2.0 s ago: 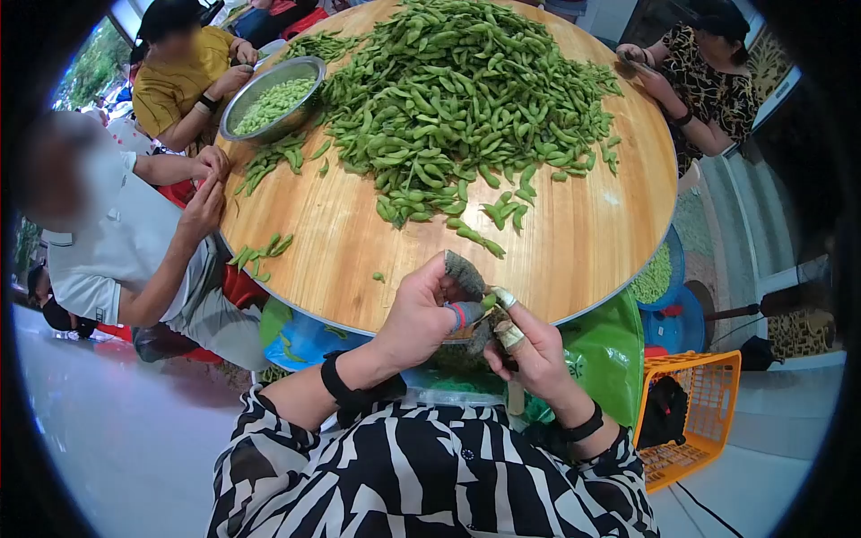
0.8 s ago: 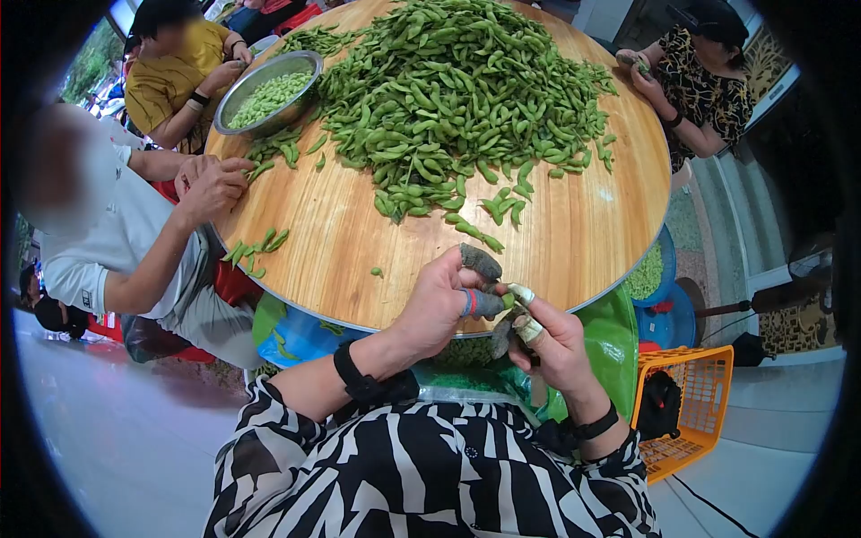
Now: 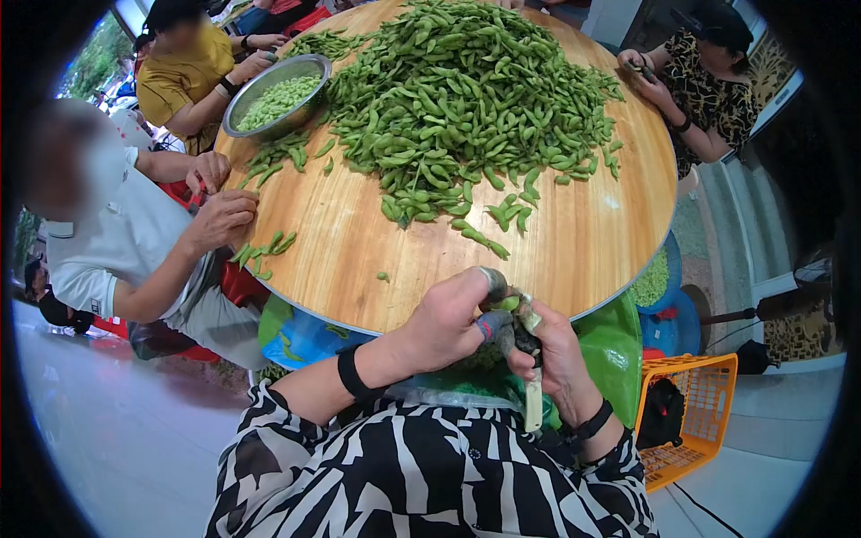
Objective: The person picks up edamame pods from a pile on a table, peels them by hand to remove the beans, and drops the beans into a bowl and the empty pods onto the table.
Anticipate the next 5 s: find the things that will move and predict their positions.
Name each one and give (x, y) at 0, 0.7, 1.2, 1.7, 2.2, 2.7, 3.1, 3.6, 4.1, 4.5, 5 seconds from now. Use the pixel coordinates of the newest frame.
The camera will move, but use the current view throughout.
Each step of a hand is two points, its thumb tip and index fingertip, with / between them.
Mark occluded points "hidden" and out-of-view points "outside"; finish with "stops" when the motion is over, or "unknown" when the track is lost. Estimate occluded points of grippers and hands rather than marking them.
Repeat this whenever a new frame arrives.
green edamame pod: (509, 304) (516, 300) (508, 328) hidden hidden hidden hidden hidden hidden hidden hidden
green edamame pod: (460, 225) (460, 225) (460, 225) (460, 225) (476, 238) (515, 291) (510, 297) (510, 301) (511, 306) stops
left hand: (502, 314)/(504, 291) (494, 305)/(503, 293) (496, 327)/(504, 316) (428, 291)/(428, 282) (471, 255)/(474, 243) (496, 305)/(504, 290) (491, 304)/(499, 293) (497, 307)/(498, 297) (498, 313)/(498, 301) (491, 314)/(491, 295) (483, 316)/(501, 300)
right hand: (526, 310)/(501, 294) (526, 315)/(509, 311) (519, 336)/(526, 326) (517, 344)/(508, 331) (529, 320)/(508, 303) (531, 316)/(509, 287) (527, 319)/(506, 288) (520, 322)/(505, 290) (519, 326)/(505, 296) (525, 324)/(504, 299) (518, 321)/(500, 300)

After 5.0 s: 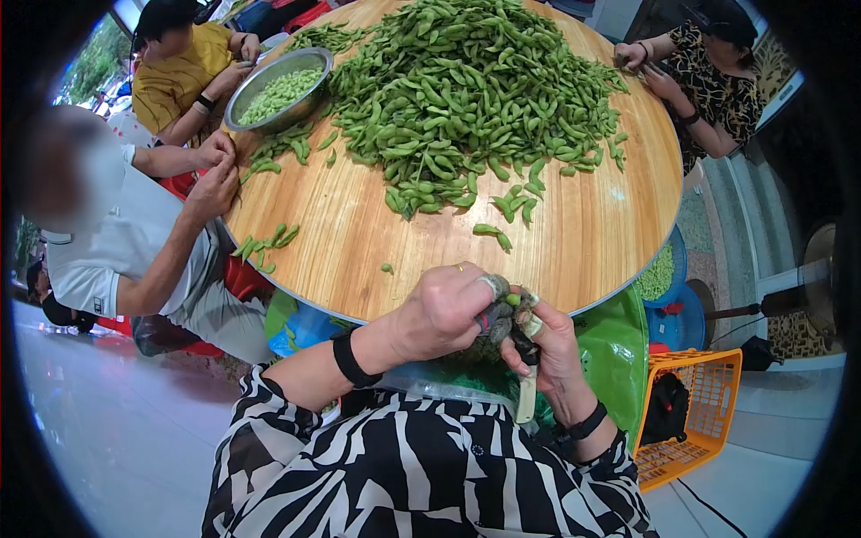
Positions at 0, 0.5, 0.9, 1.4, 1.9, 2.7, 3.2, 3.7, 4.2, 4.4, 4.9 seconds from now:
small knife with pale handle: (529, 377) (533, 362) (532, 362) (537, 361) hidden hidden hidden (533, 373) (535, 372) (539, 373) hidden
green edamame pod: (513, 300) (521, 308) (518, 315) (518, 320) (508, 326) hidden hidden hidden hidden hidden hidden
green edamame pod: (486, 230) (486, 230) (486, 230) (486, 230) (486, 230) (486, 230) (482, 235) (517, 290) (515, 300) (517, 307) (518, 314)
left hand: (488, 307)/(507, 291) (509, 318)/(510, 304) (508, 307)/(509, 310) (509, 314)/(506, 318) (499, 321)/(503, 320) (289, 270)/(290, 257) (486, 242)/(481, 232) (511, 302)/(513, 277) (506, 308)/(504, 282) (506, 312)/(504, 283) (511, 308)/(515, 295)
right hand: (525, 313)/(506, 291) (527, 306)/(522, 309) (524, 325)/(519, 319) (512, 330)/(520, 313) (515, 332)/(519, 319) (518, 359)/(521, 347) (526, 346)/(515, 320) (532, 317)/(514, 284) (530, 320)/(513, 288) (529, 326)/(512, 295) (522, 336)/(521, 301)

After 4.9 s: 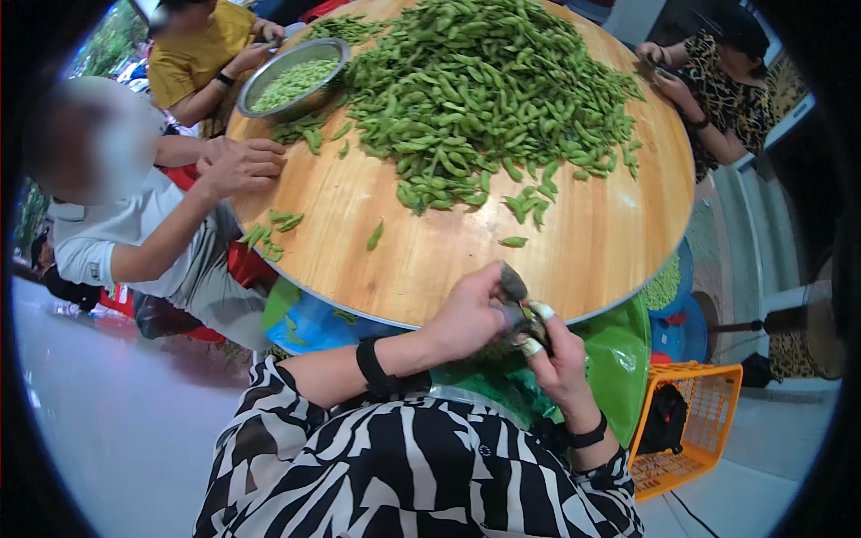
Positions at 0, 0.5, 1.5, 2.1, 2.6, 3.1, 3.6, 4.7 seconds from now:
green edamame pod: (513, 242) (513, 242) (534, 285) (526, 287) (522, 301) (519, 306) hidden hidden
handful of edamame pods: hidden hidden hidden hidden hidden (434, 164) (426, 172) (458, 230)
left hand: (518, 309)/(523, 297) (422, 250)/(425, 234) (521, 292)/(527, 274) (515, 290)/(512, 262) (510, 299)/(507, 267) (500, 306)/(513, 284) (418, 197)/(419, 174) (527, 266)/(526, 254)
right hand: (528, 338)/(529, 303) (532, 346)/(527, 328) (545, 309)/(533, 276) (540, 310)/(520, 281) (532, 319)/(518, 292) (532, 326)/(533, 295) (528, 327)/(526, 305) (537, 329)/(521, 304)

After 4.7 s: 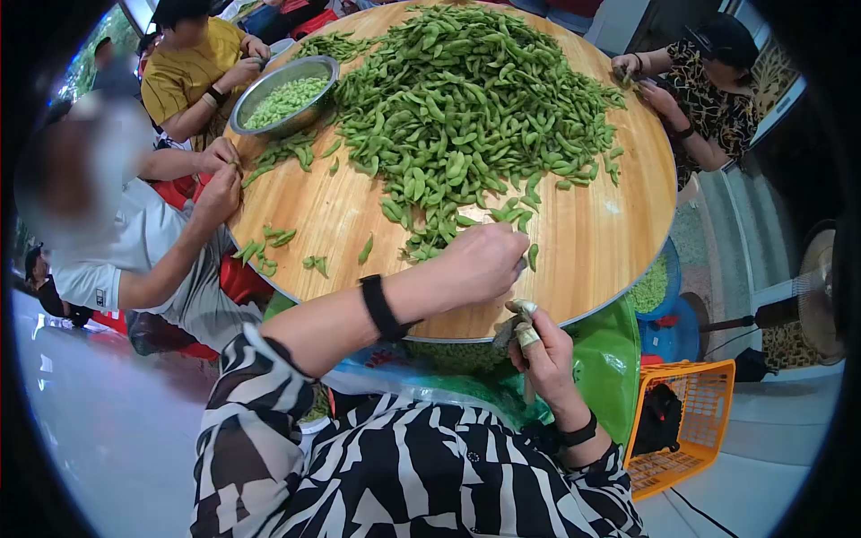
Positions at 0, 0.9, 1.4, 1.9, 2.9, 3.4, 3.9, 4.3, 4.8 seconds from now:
small knife with pale handle: (529, 377) (530, 366) (526, 368) (539, 368) hidden hidden (544, 358) (537, 363) (548, 369)
green edamame pod: (519, 256) (519, 288) (510, 293) (523, 304) hidden hidden hidden hidden hidden
green edamame pod: hidden hidden hidden hidden hidden hidden (463, 213) (534, 282) (533, 284)
left hand: (513, 269)/(511, 258) (507, 293)/(513, 268) (497, 297)/(501, 268) (510, 302)/(513, 272) (336, 287)/(344, 274) (427, 241)/(434, 224) (484, 227)/(488, 208) (519, 286)/(524, 270) (517, 292)/(522, 275)
right hand: (524, 329)/(508, 306) (540, 308)/(521, 284) (531, 311)/(510, 285) (533, 317)/(517, 294) (540, 340)/(534, 325) (503, 329)/(510, 313) (541, 311)/(527, 290) (554, 302)/(528, 272) (548, 305)/(526, 278)

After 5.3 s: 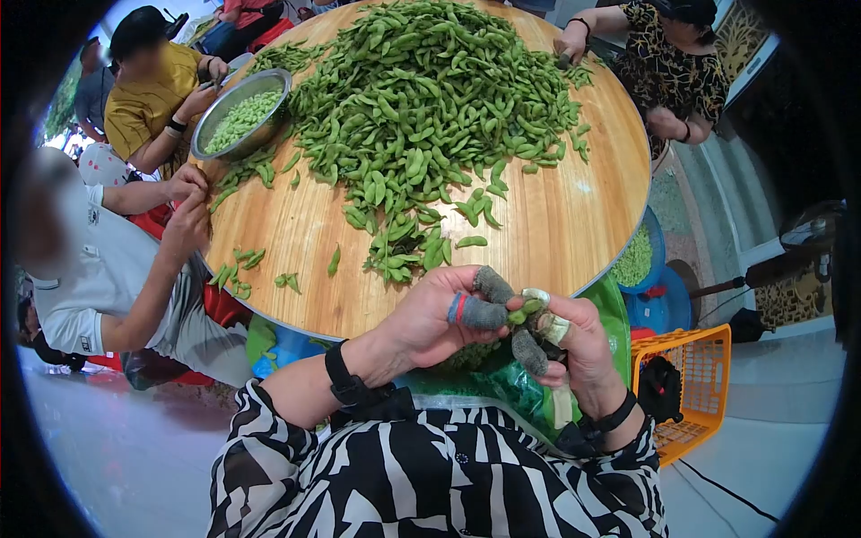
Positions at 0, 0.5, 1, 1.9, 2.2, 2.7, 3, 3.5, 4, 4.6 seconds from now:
small knife with pale handle: (560, 379) (542, 372) (532, 359) hidden hidden hidden hidden hidden hidden (525, 380)
green edamame pod: (525, 311) (510, 289) (506, 290) (505, 330) (497, 337) (496, 350) (491, 344) (494, 350) (489, 297) (473, 289)
green edamame pod: hidden hidden hidden hidden hidden hidden hidden hidden (489, 336) (497, 312)
left hand: (497, 303)/(506, 293) (485, 305)/(492, 291) (494, 294)/(506, 300) (487, 332)/(494, 337) (479, 344)/(488, 346) (476, 365)/(481, 365) (467, 351)/(478, 348) (466, 357)/(473, 352) (480, 319)/(487, 296) (478, 312)/(481, 296)
right hand: (546, 315)/(508, 301) (529, 306)/(499, 285) (517, 307)/(500, 288) (500, 342)/(505, 317) (505, 346)/(504, 327) (506, 351)/(510, 337) (517, 351)/(512, 331) (506, 352)/(507, 336) (496, 347)/(498, 332) (521, 324)/(496, 313)

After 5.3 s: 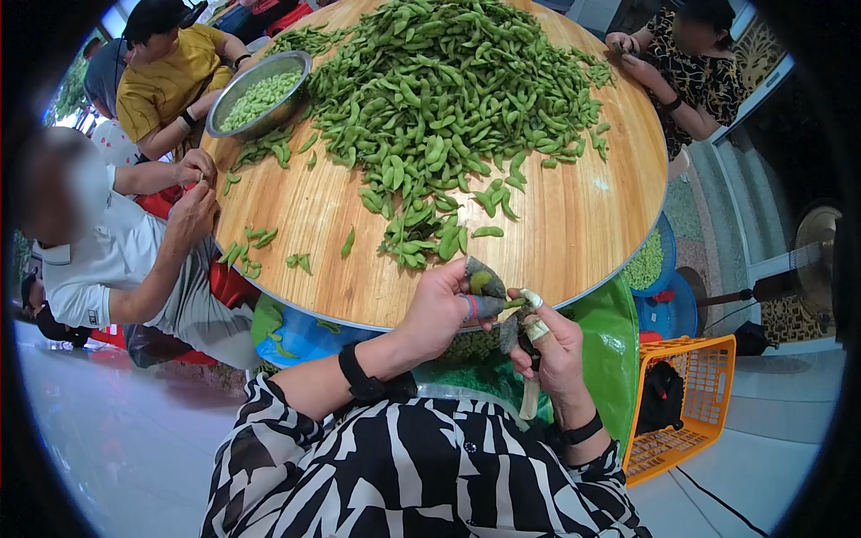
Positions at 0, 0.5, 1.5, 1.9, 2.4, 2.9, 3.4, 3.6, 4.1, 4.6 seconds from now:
green edamame pod: (480, 280) (488, 294) (477, 279) (477, 288) (474, 303) hidden hidden hidden hidden hidden
green edamame pod: (513, 304) (511, 303) (512, 304) (505, 313) (491, 319) hidden hidden hidden hidden hidden
clump of dark leaves and pod scraps: (416, 233) (416, 233) (416, 233) (416, 233) (416, 233) (416, 240) (396, 221) (300, 309) hidden hidden
left hand: (496, 299)/(500, 286) (495, 318)/(497, 295) (500, 301)/(501, 305) (488, 310)/(495, 314) (476, 327)/(477, 314) (412, 245)/(416, 228) (381, 231)/(397, 215) (303, 320)/(312, 309) (371, 268)/(364, 254) (382, 223)/(384, 223)
right hand: (532, 317)/(510, 292) (536, 312)/(506, 293) (513, 313)/(519, 299) (507, 326)/(523, 308) (512, 337)/(521, 325) (512, 336)/(506, 320) (512, 323)/(508, 311) (517, 327)/(512, 317) (515, 318)/(507, 308) (514, 314)/(507, 307)

